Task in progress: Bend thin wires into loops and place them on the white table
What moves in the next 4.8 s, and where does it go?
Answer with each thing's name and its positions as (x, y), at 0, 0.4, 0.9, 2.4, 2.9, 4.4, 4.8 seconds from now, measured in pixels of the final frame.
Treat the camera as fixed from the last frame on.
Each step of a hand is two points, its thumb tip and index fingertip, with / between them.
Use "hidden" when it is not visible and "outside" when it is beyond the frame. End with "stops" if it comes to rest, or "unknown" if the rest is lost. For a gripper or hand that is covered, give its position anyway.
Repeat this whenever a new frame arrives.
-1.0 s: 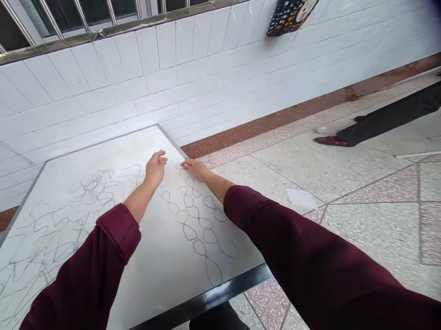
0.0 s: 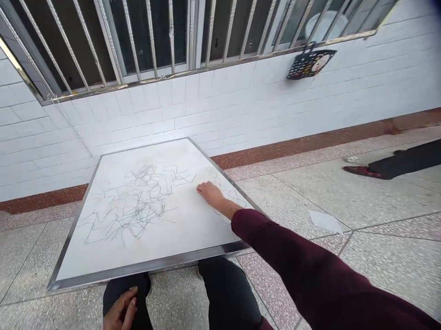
thin wire piece: hidden hidden (135, 230) (152, 246) (134, 278) (150, 321) (155, 322)
left hand: (135, 295)/(138, 288) (130, 304)/(138, 291) (121, 309)/(130, 298) (59, 253)/(52, 236) (130, 305)/(132, 286) outside/(140, 279) outside/(120, 279)
right hand: (198, 189)/(197, 192) (170, 217)/(169, 219) (142, 235)/(139, 236) (155, 245)/(155, 249) (138, 265)/(142, 260) (162, 308)/(158, 313) (154, 312)/(154, 326)

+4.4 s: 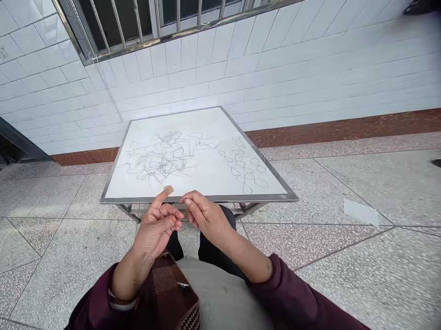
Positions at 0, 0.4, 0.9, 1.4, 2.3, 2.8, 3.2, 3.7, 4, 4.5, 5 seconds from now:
thin wire piece: (177, 204) (180, 206) (172, 204) (161, 213) (167, 214) (167, 214) (168, 214) (165, 212) (165, 214) (173, 209) (177, 207)
left hand: (177, 216)/(171, 188) (174, 210)/(158, 186) (163, 208)/(146, 186) (155, 212)/(135, 192) (163, 215)/(164, 193) (163, 213)/(156, 189) (163, 211)/(156, 189) (161, 208)/(153, 190) (160, 208)/(153, 190) (166, 205)/(164, 188) (174, 203)/(170, 187)
right hand: (185, 199)/(181, 205) (180, 203)/(178, 210) (171, 201)/(169, 208) (165, 219)/(162, 221) (171, 208)/(173, 223) (173, 207)/(173, 216) (173, 210)/(173, 218) (175, 206)/(172, 215) (180, 204)/(179, 215) (185, 201)/(186, 213) (191, 203)/(190, 214)

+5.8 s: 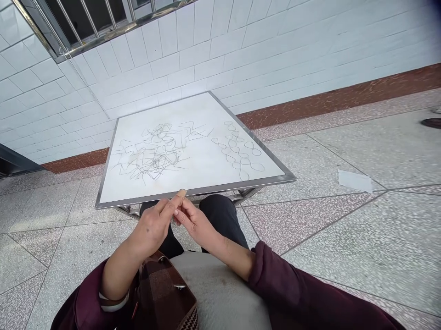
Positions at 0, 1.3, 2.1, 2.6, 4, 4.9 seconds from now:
left hand: (172, 212)/(184, 192) (170, 211)/(183, 192) (172, 210)/(177, 190) (175, 207)/(166, 195) (171, 202)/(163, 193) (173, 202)/(166, 199)
right hand: (173, 209)/(174, 213) (174, 205)/(174, 210) (178, 201)/(178, 204) (179, 200)/(178, 204) (177, 205)/(174, 206) (176, 207)/(176, 209)

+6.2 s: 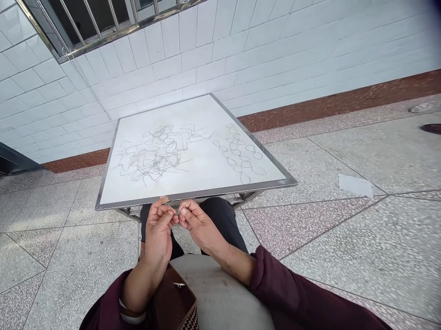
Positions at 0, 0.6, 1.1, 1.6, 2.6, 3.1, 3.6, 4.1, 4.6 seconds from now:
thin wire piece: (177, 211) (179, 216) (179, 216) (179, 215) (180, 218) (176, 218) (177, 218) (177, 220) (175, 221)
left hand: (174, 209)/(166, 199) (181, 216)/(172, 201) (180, 216)/(171, 203) (179, 218)/(173, 204) (182, 225)/(171, 201) (175, 220)/(167, 203) (177, 222)/(170, 203) (180, 227)/(173, 203) (180, 229)/(171, 203)
right hand: (182, 207)/(182, 213) (180, 214)/(181, 219) (182, 214)/(178, 216) (183, 210)/(180, 209) (181, 213)/(180, 214) (180, 215)/(177, 211) (180, 215)/(178, 212) (183, 214)/(174, 216) (180, 216)/(171, 217)

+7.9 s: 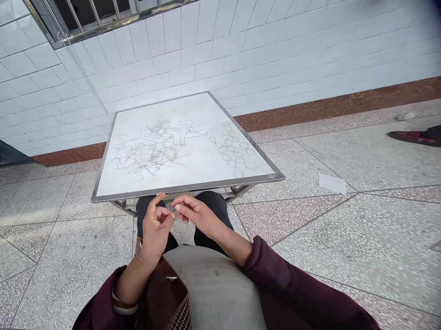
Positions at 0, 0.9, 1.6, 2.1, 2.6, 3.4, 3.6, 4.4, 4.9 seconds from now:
left hand: (175, 212)/(164, 195) (177, 212)/(170, 198) (179, 215)/(172, 198) (175, 212)/(169, 196) (176, 211)/(169, 196) (178, 212)/(173, 197) (179, 214)/(173, 198) (164, 204)/(158, 194) (167, 206)/(161, 195)
right hand: (175, 204)/(173, 206) (176, 205)/(174, 206) (176, 203)/(175, 207) (176, 207)/(171, 206) (176, 212)/(173, 205) (177, 209)/(174, 202) (177, 209)/(174, 205) (170, 212)/(168, 209) (173, 213)/(166, 213)

